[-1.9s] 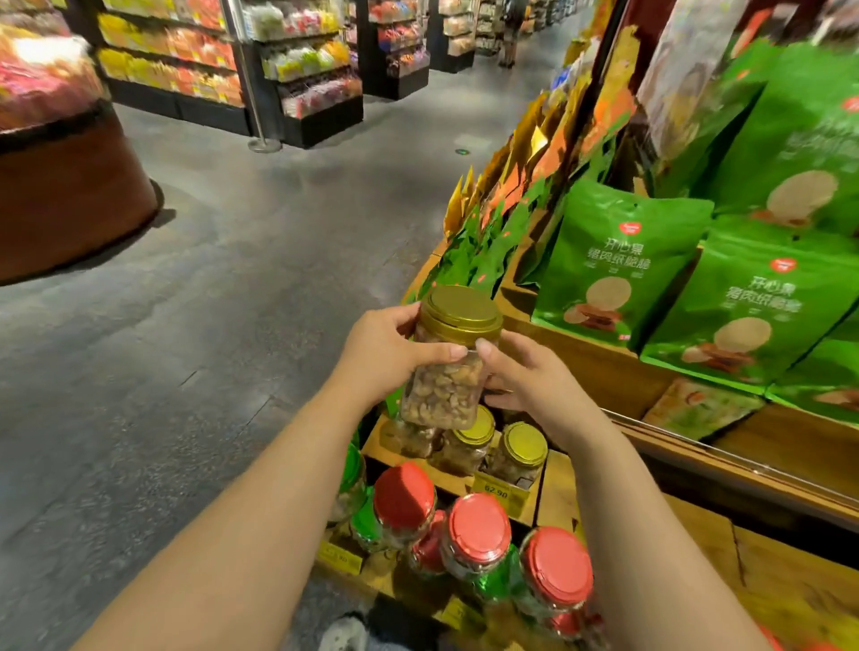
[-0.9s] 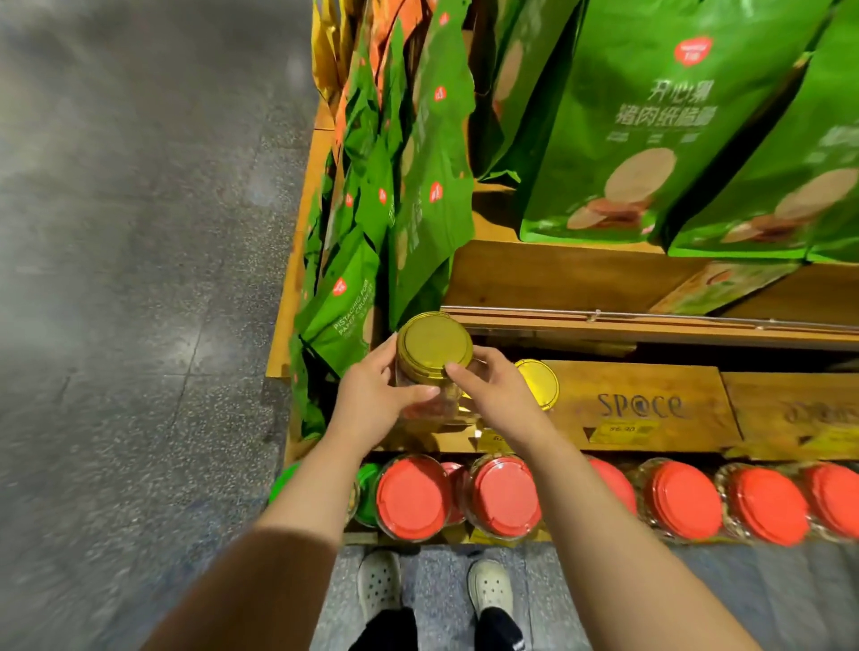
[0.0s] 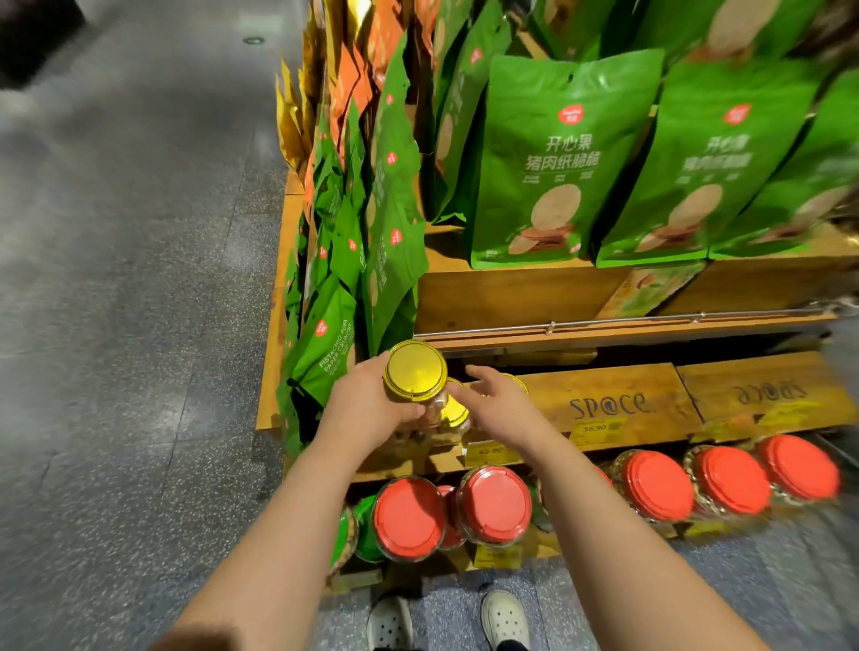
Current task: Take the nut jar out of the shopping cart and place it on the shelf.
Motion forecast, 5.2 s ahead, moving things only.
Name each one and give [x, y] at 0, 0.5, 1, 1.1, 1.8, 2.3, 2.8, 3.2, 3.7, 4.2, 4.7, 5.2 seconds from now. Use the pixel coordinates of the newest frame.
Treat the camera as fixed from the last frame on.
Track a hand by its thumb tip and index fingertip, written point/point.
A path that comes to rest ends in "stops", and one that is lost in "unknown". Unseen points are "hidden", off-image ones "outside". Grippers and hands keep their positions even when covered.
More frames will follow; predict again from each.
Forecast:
left hand: [423, 408]/[392, 353] [621, 407]/[598, 321] outside outside outside outside outside outside outside outside outside outside
right hand: [447, 381]/[466, 361] [618, 414]/[628, 379] outside outside outside outside outside outside outside outside outside outside

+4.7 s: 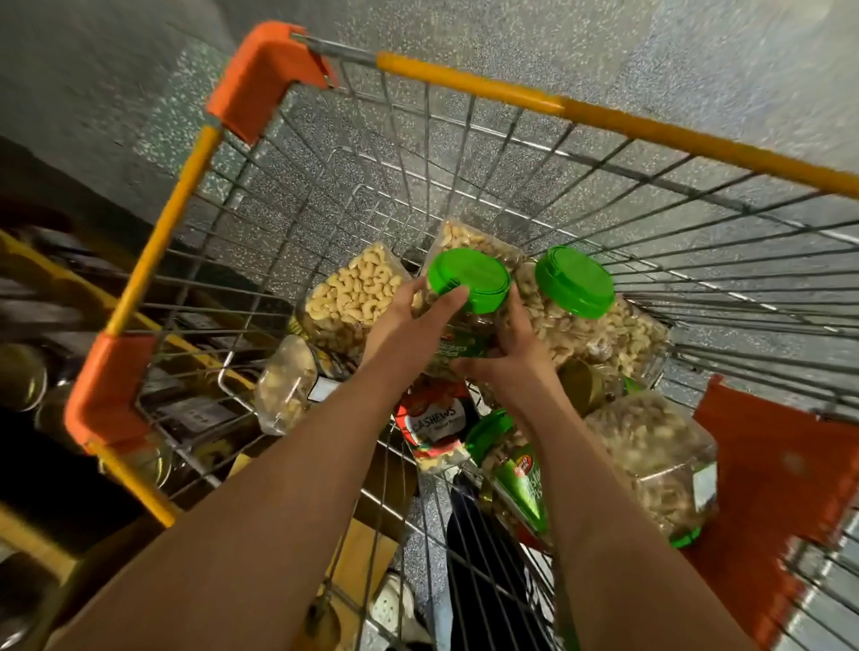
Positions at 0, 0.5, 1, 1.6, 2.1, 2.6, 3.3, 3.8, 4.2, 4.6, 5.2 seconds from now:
green-lidded pistachio jar with green label: [463, 309] [463, 303] hidden hidden hidden hidden hidden hidden hidden outside outside
right hand: [444, 371]/[492, 279] [469, 401]/[516, 241] unknown

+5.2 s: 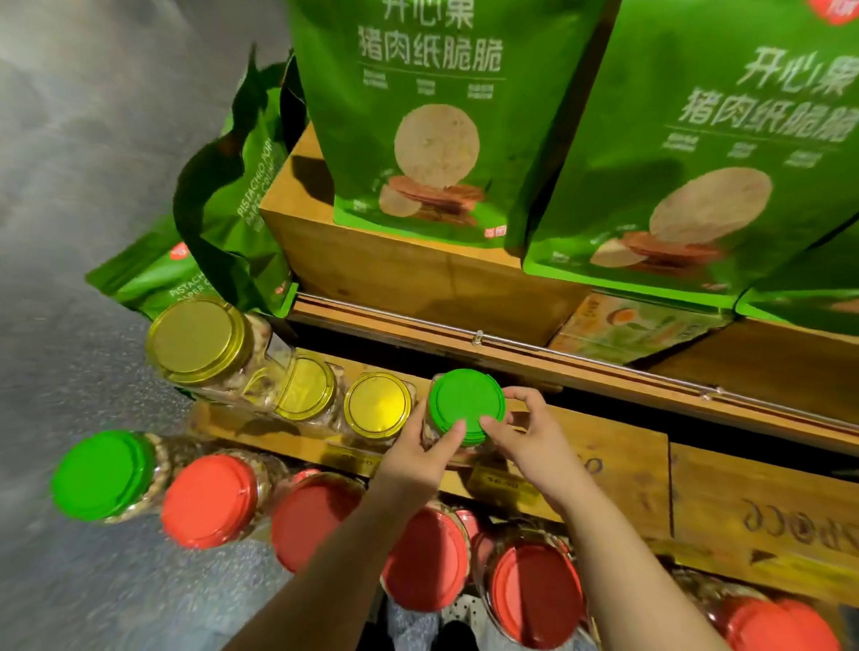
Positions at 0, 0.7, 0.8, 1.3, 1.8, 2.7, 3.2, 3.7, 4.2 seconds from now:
green-lidded pistachio jar with green label: [464, 413] [451, 423] [451, 424] [451, 428] [441, 456] hidden hidden hidden hidden
left hand: [460, 435]/[450, 401] [448, 430]/[439, 410] [464, 441]/[441, 418] [472, 441]/[432, 419] [550, 547]/[515, 460] unknown
right hand: [476, 418]/[493, 395] [466, 437]/[485, 412] [465, 438]/[485, 414] [469, 441]/[490, 414] [565, 546]/[593, 502] unknown

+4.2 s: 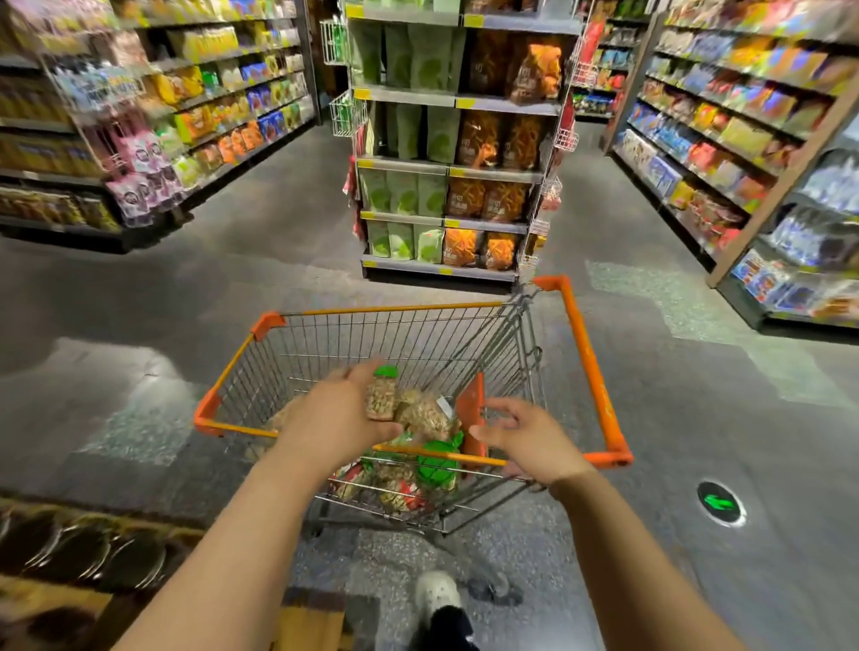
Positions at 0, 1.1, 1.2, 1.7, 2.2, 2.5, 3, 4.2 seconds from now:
green-lidded nut jar: [427, 416] [427, 416] [432, 416] [432, 415] [412, 374] [390, 369] [350, 373] hidden
left hand: [405, 430]/[381, 352] [428, 415]/[406, 394] [433, 414]/[411, 393] [441, 415]/[423, 396] [419, 373]/[388, 363] [392, 370]/[362, 375] [367, 391]/[258, 364] unknown
right hand: [463, 428]/[480, 402] [445, 406]/[455, 431] [447, 409]/[455, 438] [448, 404]/[448, 426] [431, 354]/[435, 371] [410, 354]/[417, 351] [387, 368]/[403, 323] unknown

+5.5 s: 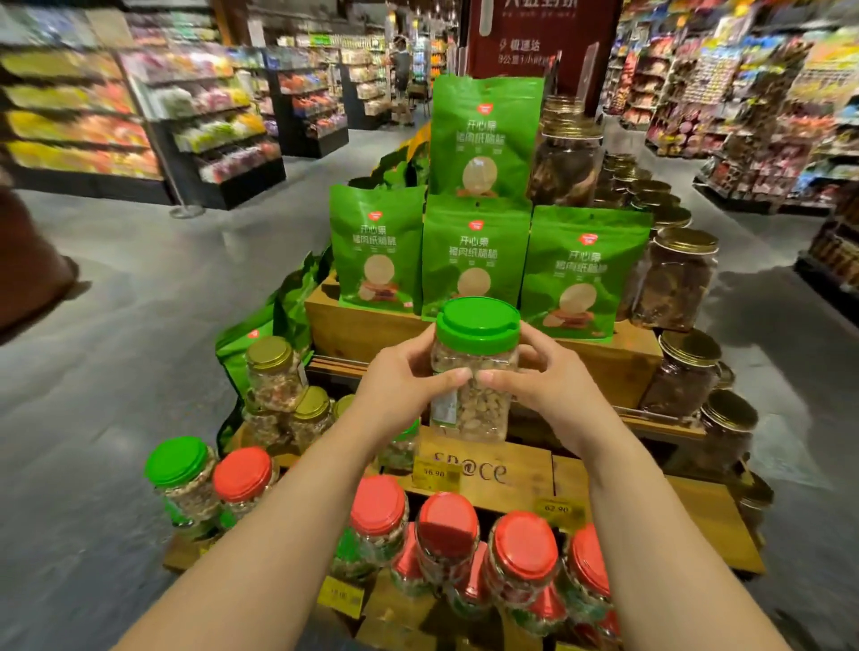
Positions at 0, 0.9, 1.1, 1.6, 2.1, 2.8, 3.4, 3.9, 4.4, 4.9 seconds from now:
green-lidded nut jar: [474, 369] [453, 393] [452, 405] [457, 412] [451, 428] [445, 429] [446, 431] [446, 431] hidden hidden
left hand: [479, 368]/[449, 321] [448, 420]/[448, 386] [464, 425]/[447, 407] [455, 438]/[450, 412] [453, 452]/[444, 432] [446, 449]/[437, 436] [454, 396]/[451, 381] [568, 456]/[588, 427] outside outside
right hand: [472, 377]/[497, 314] [460, 386]/[464, 378] [459, 407]/[466, 395] [467, 413]/[473, 403] [459, 428]/[467, 421] [452, 435]/[462, 427] [490, 407]/[496, 400] [600, 506]/[628, 486] outside unknown

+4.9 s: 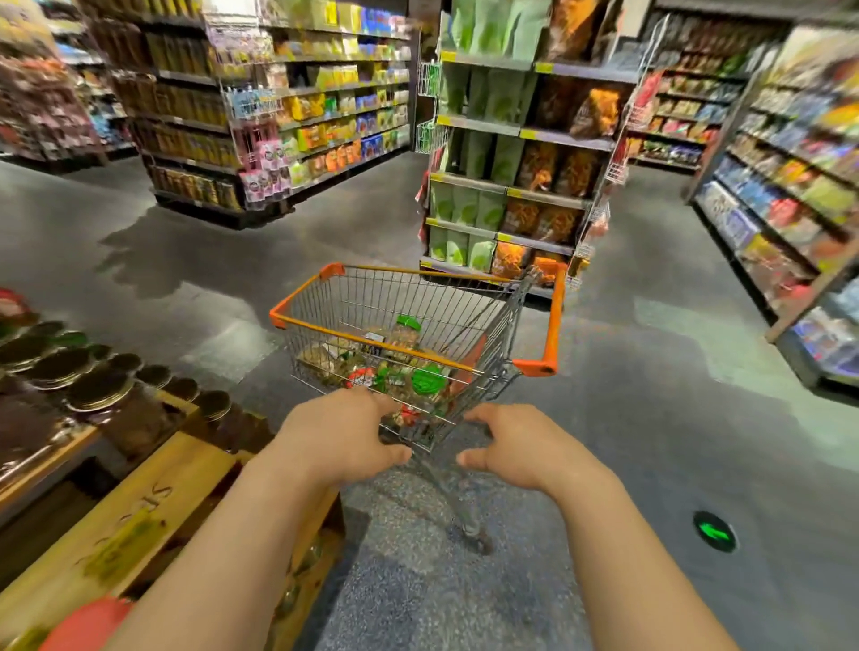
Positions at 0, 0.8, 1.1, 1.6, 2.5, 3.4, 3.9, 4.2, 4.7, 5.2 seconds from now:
green-lidded nut jar: [404, 334] [404, 334] [404, 334] [404, 334] [402, 331] [405, 308] [390, 258] [372, 229] [369, 212] [398, 231]
left hand: [415, 446]/[404, 395] [377, 282]/[375, 257] [375, 284]/[369, 259] [382, 300]/[366, 284] [404, 344]/[387, 338] [403, 327]/[386, 321] [390, 279]/[371, 269] [375, 255]/[350, 237] [375, 242]/[347, 219] [410, 259]/[369, 240]
right hand: [456, 457]/[462, 411] [413, 287]/[424, 273] [411, 284]/[422, 273] [419, 290]/[425, 282] [405, 331]/[415, 323] [403, 299]/[415, 298] [384, 250]/[401, 244] [369, 231]/[386, 208] [370, 209]/[383, 177] [404, 225]/[399, 185]

